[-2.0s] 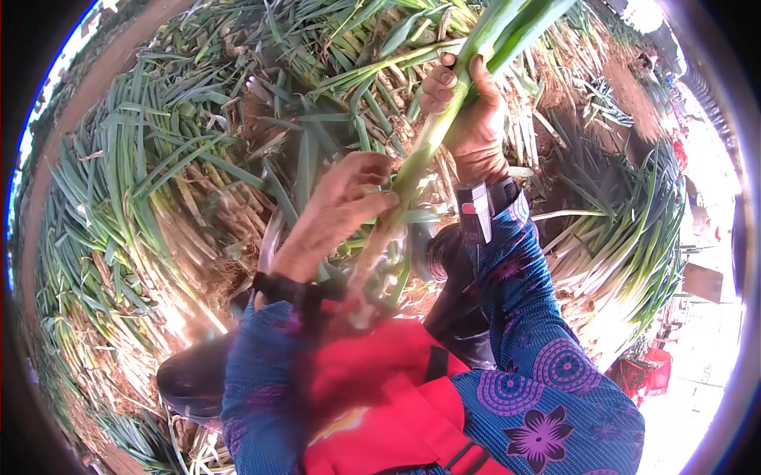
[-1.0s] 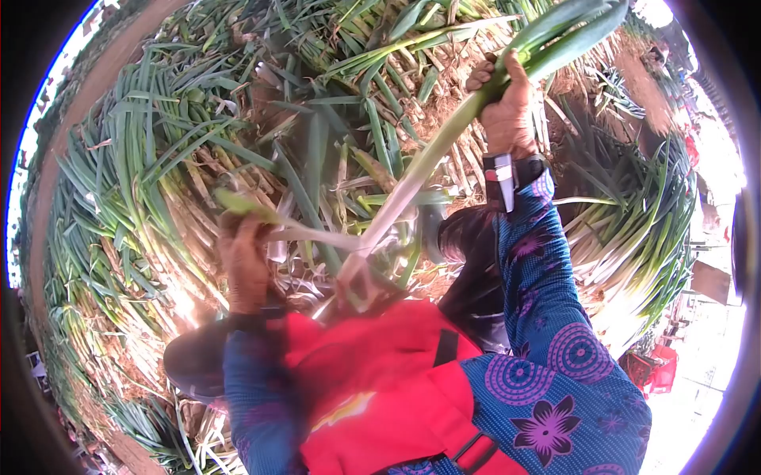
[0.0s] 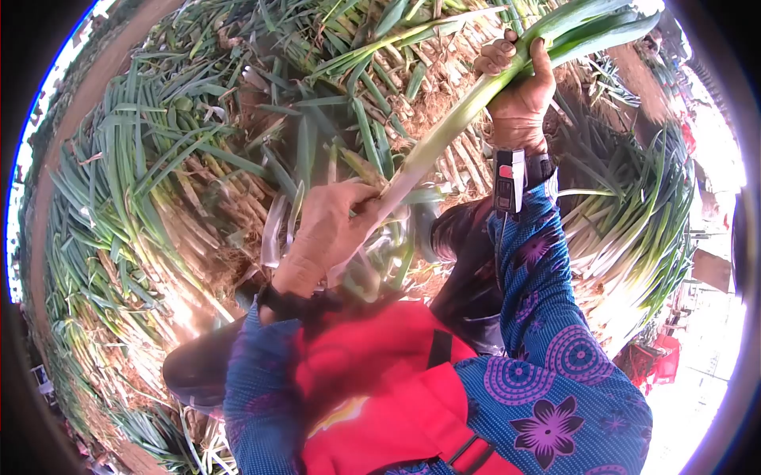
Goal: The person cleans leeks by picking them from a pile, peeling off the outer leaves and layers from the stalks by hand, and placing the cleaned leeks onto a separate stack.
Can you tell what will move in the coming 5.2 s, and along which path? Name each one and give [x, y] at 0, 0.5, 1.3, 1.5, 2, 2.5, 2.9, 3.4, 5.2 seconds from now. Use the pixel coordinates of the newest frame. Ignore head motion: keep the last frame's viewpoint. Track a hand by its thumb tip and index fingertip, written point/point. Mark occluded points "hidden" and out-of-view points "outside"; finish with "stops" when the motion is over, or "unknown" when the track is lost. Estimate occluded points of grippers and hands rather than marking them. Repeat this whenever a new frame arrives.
long leek with dark green leaves: [452, 128] [450, 133] [475, 157] [482, 145] [430, 120] [419, 92] [394, 100] [360, 103] [659, 259]
thin whitish leek skin: hidden hidden [319, 216] [247, 236] hidden hidden hidden hidden hidden
left hand: [374, 206]/[377, 196] [376, 211]/[378, 201] [312, 210]/[326, 210] [255, 246]/[265, 245] [306, 257]/[300, 229] [243, 299]/[235, 275] [380, 140]/[376, 83] [370, 137]/[339, 131] unknown
right hand: [545, 44]/[513, 35] [544, 43]/[511, 37] [586, 71]/[557, 53] [598, 64]/[571, 49] [556, 69]/[538, 60] [546, 68]/[532, 64] [499, 46]/[484, 43] [392, 62]/[361, 70] unknown

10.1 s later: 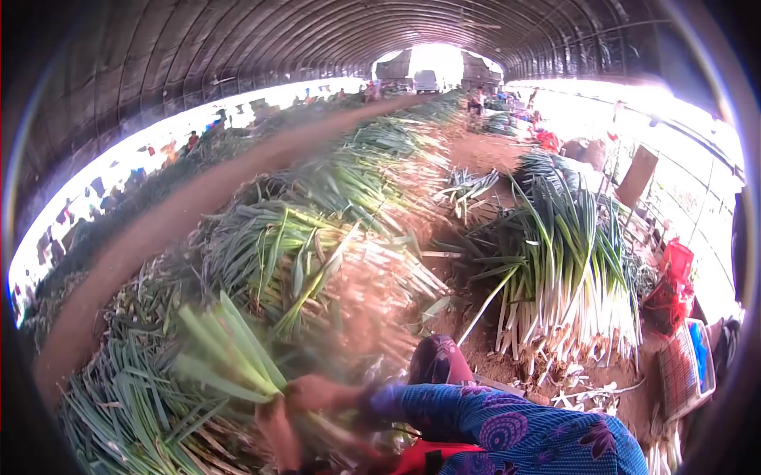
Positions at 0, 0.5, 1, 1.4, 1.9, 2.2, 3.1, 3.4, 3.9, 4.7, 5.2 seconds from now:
leek with short pale green leaves: [289, 401] [297, 411] [266, 411] [249, 440] [247, 447] [240, 462] [212, 461] [218, 439] [229, 430] [228, 429] [243, 410]
green leek leaf with sheath: hidden hidden hidden [266, 379] [293, 404] [316, 416] hidden hidden hidden hidden hidden
left hand: [276, 397]/[273, 387] [283, 413]/[280, 404] [265, 412]/[262, 398] [270, 408]/[261, 399] [240, 424]/[252, 410] [202, 448]/[224, 436] [189, 452]/[199, 432] [221, 422]/[224, 413] [233, 410]/[227, 411] [172, 424]/[171, 425] [188, 433]/[166, 422]
right hand: [289, 404]/[284, 398] [297, 402]/[295, 408] [310, 422]/[298, 417] [290, 414]/[289, 414] [296, 415]/[293, 416] [316, 394]/[307, 402] [333, 374]/[330, 362] [309, 429]/[308, 429] [319, 425]/[319, 436] [339, 426]/[337, 429] [337, 416]/[339, 421]

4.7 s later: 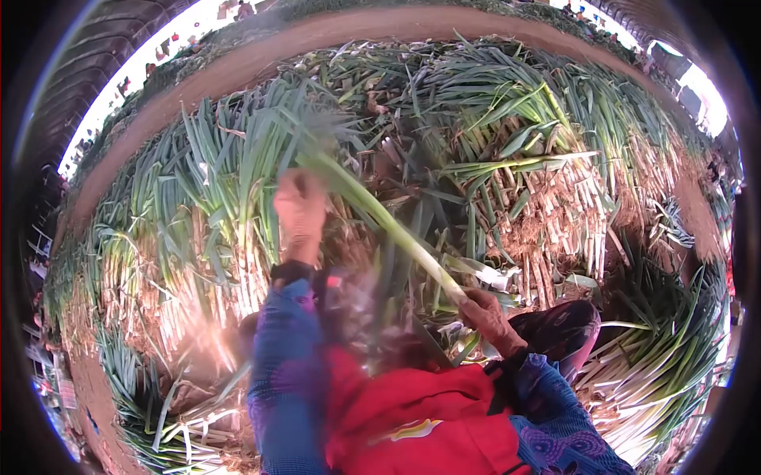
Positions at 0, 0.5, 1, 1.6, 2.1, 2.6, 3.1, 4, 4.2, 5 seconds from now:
leek with short pale green leaves: [386, 221] [420, 215] [378, 241] [408, 228] [434, 215] [488, 232] [501, 241] [518, 231] [515, 232] [511, 250]
left hand: [303, 173]/[301, 173] [314, 191]/[297, 167] [251, 184]/[252, 184] [247, 210]/[254, 207] [447, 236]/[438, 214] [482, 272]/[478, 261] [485, 277]/[482, 269] [472, 268]/[471, 242] [489, 264]/[486, 250] [424, 274]/[417, 267]
right hand: [464, 301]/[455, 300] [469, 290]/[463, 295] [459, 308]/[459, 304] [466, 295]/[464, 296] [459, 270]/[455, 255] [487, 209]/[474, 212] [504, 212]/[492, 215] [553, 194]/[540, 194] [551, 193]/[539, 194] [563, 199]/[559, 203]

